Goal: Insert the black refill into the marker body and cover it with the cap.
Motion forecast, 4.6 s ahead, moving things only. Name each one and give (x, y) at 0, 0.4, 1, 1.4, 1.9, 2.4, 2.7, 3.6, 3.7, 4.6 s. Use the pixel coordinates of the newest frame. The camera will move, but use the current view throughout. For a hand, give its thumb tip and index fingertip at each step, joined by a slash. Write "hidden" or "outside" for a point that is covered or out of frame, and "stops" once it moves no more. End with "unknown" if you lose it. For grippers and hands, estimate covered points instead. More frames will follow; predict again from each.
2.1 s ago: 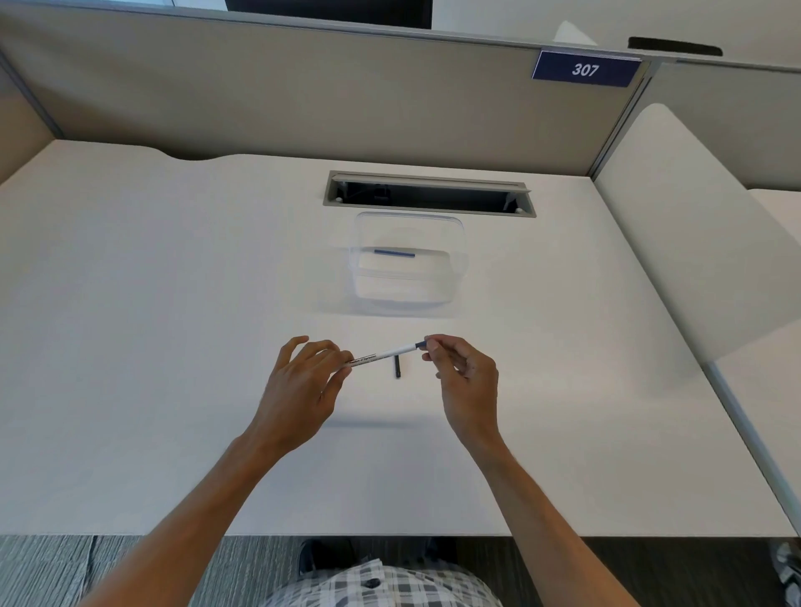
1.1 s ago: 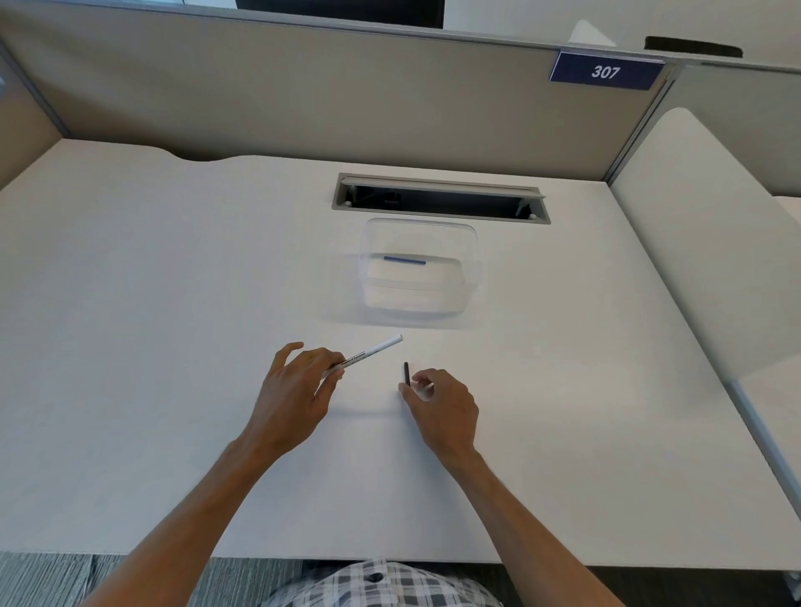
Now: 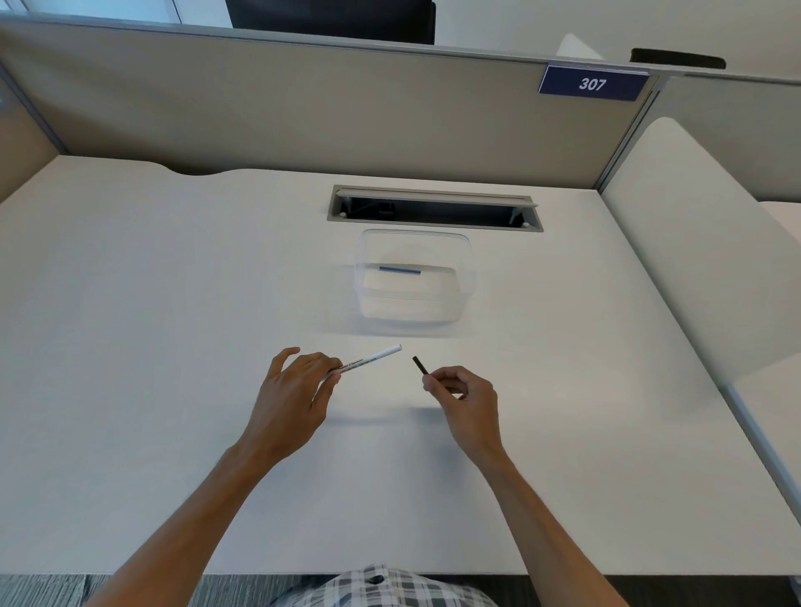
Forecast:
white marker body: (362, 362) (367, 366) (379, 375) (380, 378) (383, 377) (385, 380) (389, 378) stops
black refill: (422, 368) (431, 364) (437, 364) (439, 368) (442, 367) (442, 372) stops
left hand: (332, 373)/(335, 373) (337, 377)/(339, 375) (345, 385)/(348, 380) (346, 386)/(350, 383) (347, 385)/(350, 381) (348, 385)/(353, 381) (354, 385)/(358, 380) (372, 378)/(374, 376) stops
right hand: (428, 381)/(431, 383) (447, 371)/(445, 364) (454, 366)/(453, 357) (457, 367)/(455, 359) (460, 366)/(457, 359) (458, 370)/(452, 363) (444, 373)/(444, 364) (443, 361)/(436, 378) (445, 358)/(439, 384) (445, 368)/(444, 379)

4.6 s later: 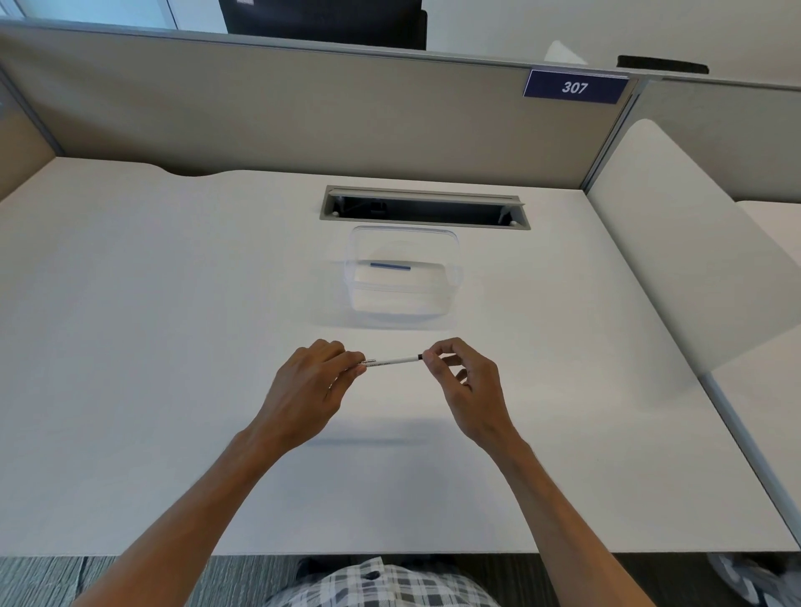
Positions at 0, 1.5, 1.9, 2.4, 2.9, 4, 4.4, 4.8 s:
left hand: (358, 364)/(360, 364) (357, 367)/(357, 372) (358, 366)/(359, 370) (360, 363)/(360, 368) (362, 364)/(362, 369) (368, 362)/(352, 368) (376, 356)/(357, 359) (378, 356)/(357, 358)
right hand: (429, 353)/(428, 363) (430, 363)/(426, 366) (431, 354)/(423, 373) (434, 357)/(429, 366) (437, 350)/(430, 364) (432, 350)/(431, 378) (437, 347)/(441, 378) (434, 347)/(439, 378)

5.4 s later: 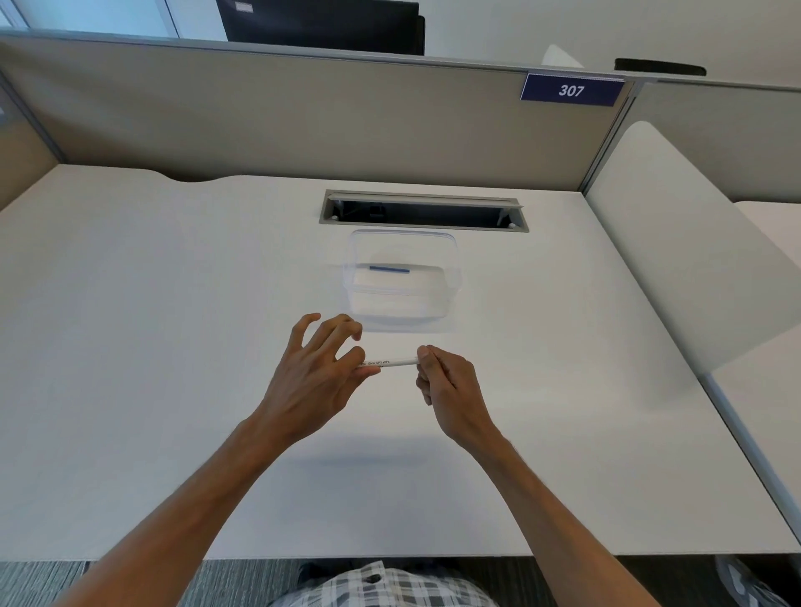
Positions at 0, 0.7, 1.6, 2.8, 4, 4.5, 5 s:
right hand: (422, 347)/(428, 382) (422, 358)/(418, 376) (415, 355)/(412, 366) (416, 349)/(410, 358) (406, 345)/(405, 371) (402, 338)/(399, 363) (407, 348)/(397, 360)

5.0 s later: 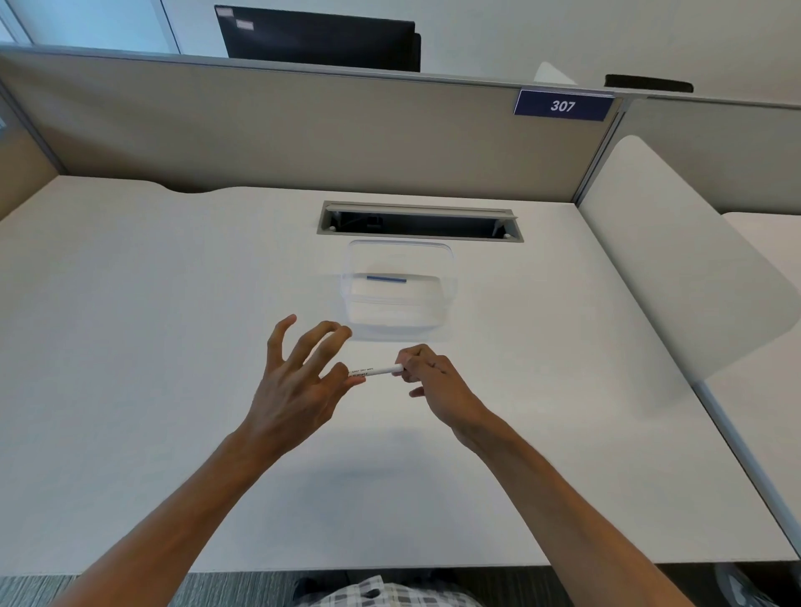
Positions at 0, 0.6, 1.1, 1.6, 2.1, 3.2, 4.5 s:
white marker body: (369, 372) (366, 365) (371, 366) (373, 362) (390, 359) (435, 348) (426, 360)
left hand: (355, 368)/(330, 372) (354, 368)/(335, 379) (356, 368)/(339, 377) (360, 367)/(349, 379) (372, 378)/(373, 385) (339, 384)/(321, 348) (338, 392)/(321, 358)
right hand: (404, 357)/(394, 369) (401, 351)/(401, 371) (405, 353)/(396, 372) (391, 357)/(382, 359) (405, 343)/(395, 344) (445, 303)/(449, 337) (433, 334)/(439, 353)

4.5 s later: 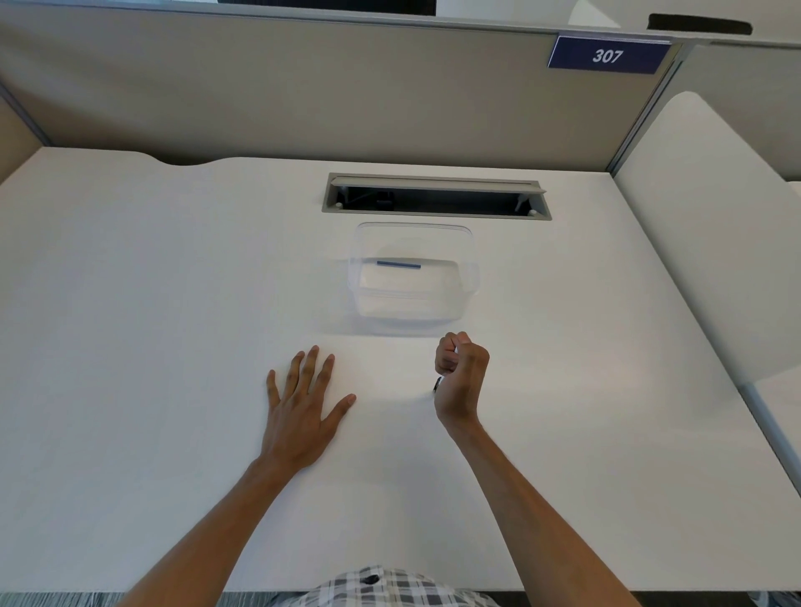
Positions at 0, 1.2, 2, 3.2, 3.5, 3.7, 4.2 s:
white marker body: (444, 370) (446, 370) (446, 378) (431, 398) (425, 401) (422, 404) (418, 403)
right hand: (453, 341)/(460, 364) (456, 334)/(455, 362) (457, 343)/(461, 363) (444, 415)/(450, 419) (434, 424)/(443, 432) (425, 426)/(436, 434) (420, 415)/(428, 428)

